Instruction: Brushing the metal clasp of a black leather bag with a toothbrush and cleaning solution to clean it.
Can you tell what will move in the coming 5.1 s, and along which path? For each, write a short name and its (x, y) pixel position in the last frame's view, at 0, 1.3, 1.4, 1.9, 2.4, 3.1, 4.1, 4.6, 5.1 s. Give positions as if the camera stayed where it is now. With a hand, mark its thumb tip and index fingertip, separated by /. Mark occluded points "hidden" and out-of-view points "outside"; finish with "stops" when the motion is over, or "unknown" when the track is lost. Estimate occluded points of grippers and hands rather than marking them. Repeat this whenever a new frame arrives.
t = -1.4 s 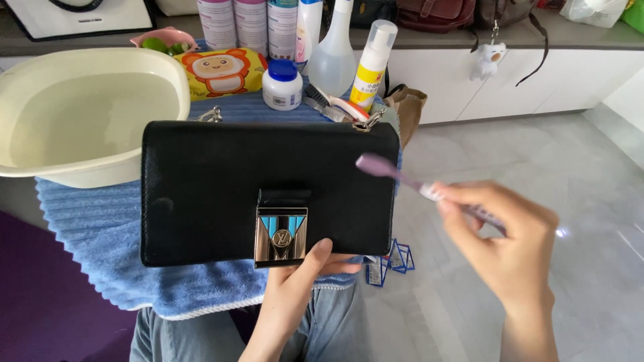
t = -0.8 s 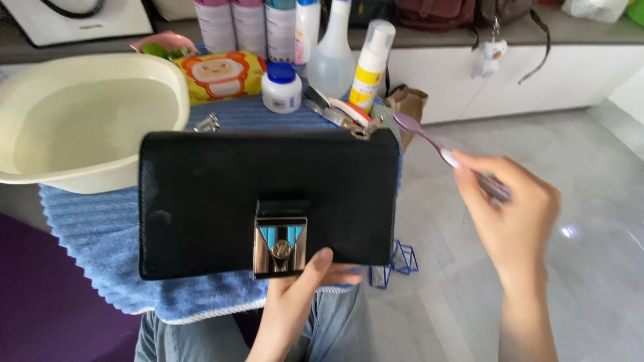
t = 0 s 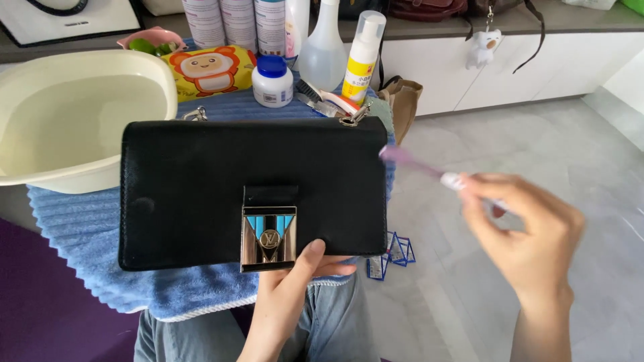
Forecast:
black leather bag with metal clasp: (256, 192) (256, 192) (256, 190) (257, 192) (259, 195) (261, 196) (269, 191) (271, 192) (273, 197)
purple toothbrush: (451, 181) (401, 214) (434, 166) (445, 153) (447, 141) (378, 176) (229, 176) (213, 181) (242, 186)
left hand: (317, 242)/(274, 203) (320, 239)/(307, 224) (320, 241)/(264, 205) (321, 240)/(275, 204) (324, 245)/(338, 243) (325, 243)/(348, 254) (320, 241)/(341, 235) (320, 245)/(338, 229) (322, 248)/(339, 231)
right hand: (471, 186)/(464, 193) (420, 208)/(418, 216) (454, 169)/(448, 179) (462, 159)/(456, 168) (461, 149)/(451, 159) (404, 169)/(394, 178) (252, 174)/(242, 177) (236, 174)/(235, 184) (268, 172)/(268, 180)

